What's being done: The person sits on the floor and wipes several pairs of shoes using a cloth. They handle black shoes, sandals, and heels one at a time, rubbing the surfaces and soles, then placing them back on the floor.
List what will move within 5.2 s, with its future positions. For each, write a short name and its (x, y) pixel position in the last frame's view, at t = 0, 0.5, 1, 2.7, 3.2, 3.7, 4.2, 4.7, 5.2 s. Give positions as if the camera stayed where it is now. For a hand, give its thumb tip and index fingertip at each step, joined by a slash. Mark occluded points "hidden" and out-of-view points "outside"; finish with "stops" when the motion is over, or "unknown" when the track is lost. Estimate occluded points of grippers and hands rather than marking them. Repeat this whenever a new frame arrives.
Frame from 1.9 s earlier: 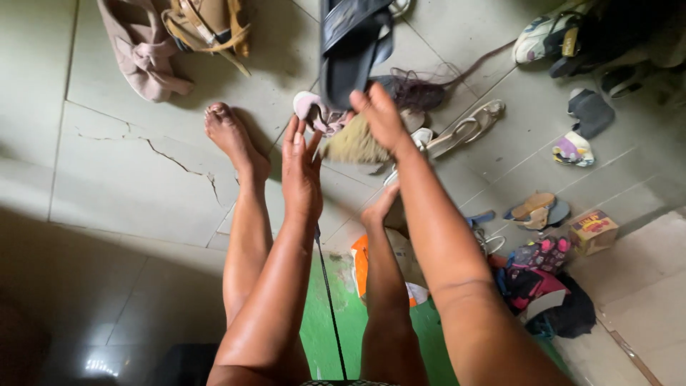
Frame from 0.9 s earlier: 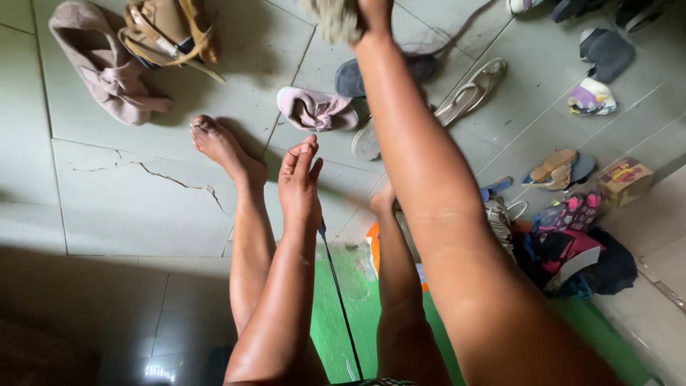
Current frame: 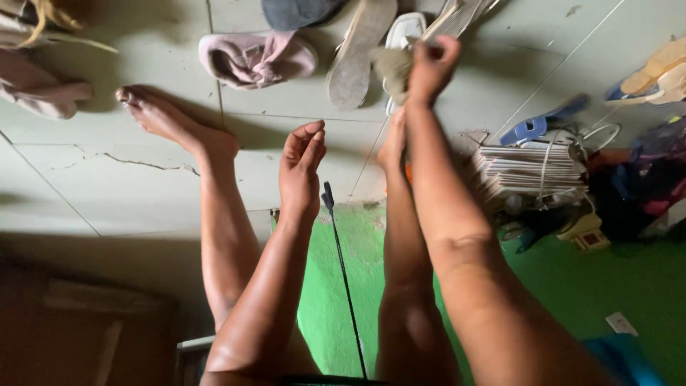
beige cleaning cloth: (392, 70) (354, 44) (371, 176) (545, 117) (542, 105) (504, 128) (455, 195) (371, 197) (185, 79)
beige flip-flop: (359, 51) (346, 76) (355, 117) outside stops
iridescent pink slide sandal: hidden hidden hidden hidden hidden (480, 53) (375, 140) (261, 70) (255, 130)
right hand: (422, 43)/(439, 38) (351, 19)/outside (369, 146)/(382, 134) (571, 80)/(561, 71) (566, 76)/(557, 66) (516, 97)/(545, 66) (424, 175)/(405, 139) (334, 159)/(318, 123) (223, 99)/(181, 64)

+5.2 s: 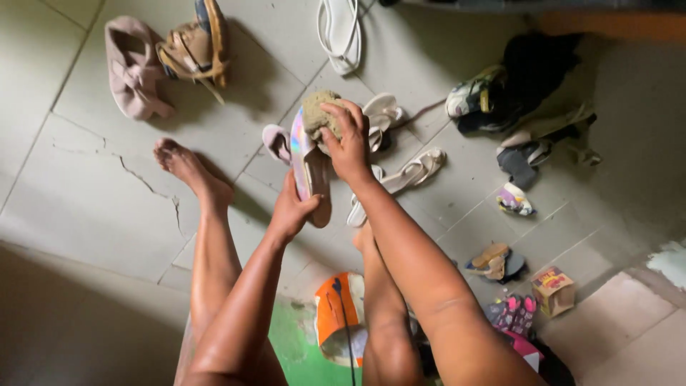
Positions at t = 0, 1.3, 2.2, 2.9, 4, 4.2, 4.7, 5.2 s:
beige cleaning cloth: (320, 115) (303, 115) (331, 194) (209, 314) (260, 233) (234, 248) (194, 258) (199, 243)
iridescent pink slide sandal: (309, 163) (288, 133) (182, 126) outside (334, 8) (305, 40) (246, 143) (259, 95)
left hand: (319, 198)/(303, 169) (297, 183)/(275, 143) (205, 172)/(198, 142) (156, 122)/(185, 27) unknown
right hand: (326, 132)/(330, 108) (315, 146)/(312, 115) (338, 188)/(330, 185) (196, 242)/(219, 109) (287, 164)/(305, 98) (259, 168)/(274, 106) (223, 181)/(250, 119) (222, 177)/(245, 118)

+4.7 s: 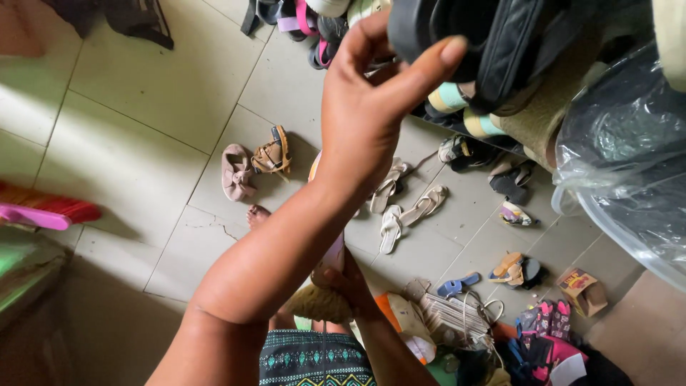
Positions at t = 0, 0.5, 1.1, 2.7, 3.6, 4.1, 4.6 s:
beige cleaning cloth: (318, 303) (319, 297) (330, 292) (370, 97) (374, 253) (424, 309) (524, 361)
black slide sandal: (472, 41) (424, 45) (367, 22) hidden hidden hidden hidden
iridescent pink slide sandal: (333, 249) (337, 226) (391, 160) (430, 46) hidden hidden hidden
left hand: (449, 57)/(425, 36) (380, 66)/(363, 23) outside outside/(334, 21) (334, 221)/(336, 215) (386, 271)/(389, 273) (470, 315)/(471, 306)
right hand: (330, 271)/(331, 233) (328, 269)/(329, 233) (354, 268)/(357, 204) (430, 65)/(440, 23) (402, 237)/(404, 222) (451, 299)/(444, 283) (548, 348)/(542, 347)

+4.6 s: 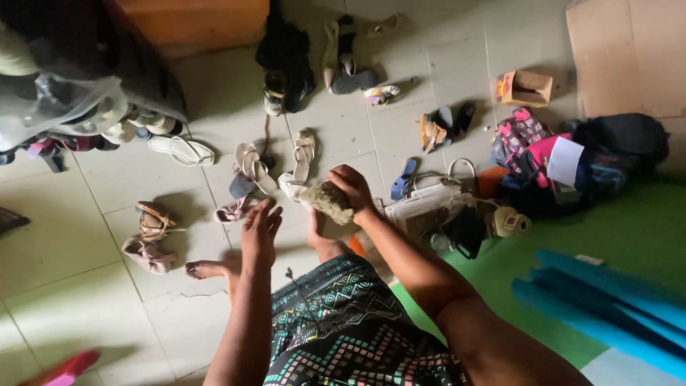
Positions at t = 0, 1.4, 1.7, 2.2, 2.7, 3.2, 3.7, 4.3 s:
beige cleaning cloth: (327, 200) (392, 113) (397, 99) (399, 108) (388, 101) (366, 113) (296, 116) (255, 226)
nude slingback heel: (330, 51) (330, 51) (330, 51) (340, 55) (332, 75) (322, 96) (307, 129) (259, 216)
left hand: (263, 206)/(268, 199) (361, 106)/(355, 103) (358, 79)/(353, 69) (340, 69)/(335, 55) (338, 93)/(335, 87) (340, 121)/(332, 114) (319, 146)/(316, 141) (256, 220)/(265, 214)
right hand: (330, 173)/(332, 177) (396, 102)/(392, 99) (401, 83)/(400, 88) (400, 94)/(399, 97) (391, 85)/(387, 88) (369, 97)/(365, 99) (304, 123)/(295, 109) (269, 234)/(254, 226)

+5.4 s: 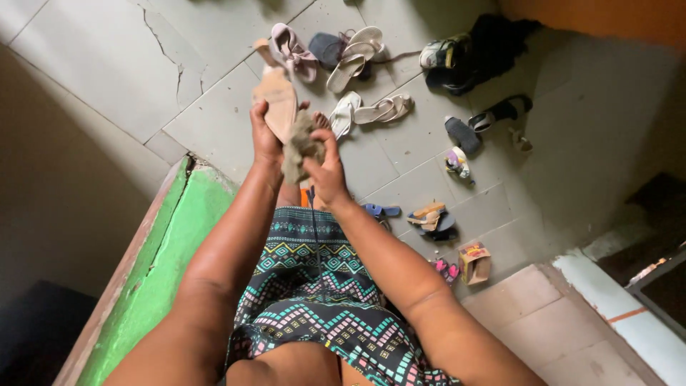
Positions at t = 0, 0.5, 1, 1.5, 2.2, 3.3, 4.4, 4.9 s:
beige cleaning cloth: (301, 148) (349, 143) (359, 137) (334, 79) (292, 148) (330, 136) outside outside
nude slingback heel: (277, 99) (326, 98) (351, 129) (299, 125) (205, 72) (353, 21) outside outside
left hand: (264, 103)/(287, 91) (308, 145)/(306, 133) (323, 139)/(324, 119) (276, 114)/(303, 120) (181, 81)/(226, 82) (233, 55)/(241, 52) outside outside
right hand: (305, 160)/(313, 136) (362, 151)/(362, 126) (353, 130)/(358, 107) (323, 113)/(335, 75) (306, 155)/(297, 153) (348, 96)/(327, 98) outside outside

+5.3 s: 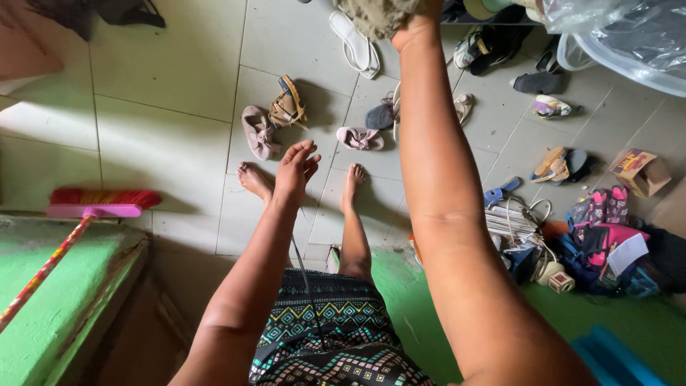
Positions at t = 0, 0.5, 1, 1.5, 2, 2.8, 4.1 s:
beige cleaning cloth: (353, 95) (352, 119) (364, 198) (502, 243) (502, 217) (573, 153) (572, 158)
nude slingback heel: (605, 176) (605, 176) (605, 176) (605, 176) (605, 176) hidden outside
left hand: (307, 147)/(309, 144) (301, 152)/(307, 156) (336, 161)/(337, 157) (469, 209)/(467, 203) (484, 172)/(478, 168) (601, 125)/(591, 125) (568, 136)/(552, 134)

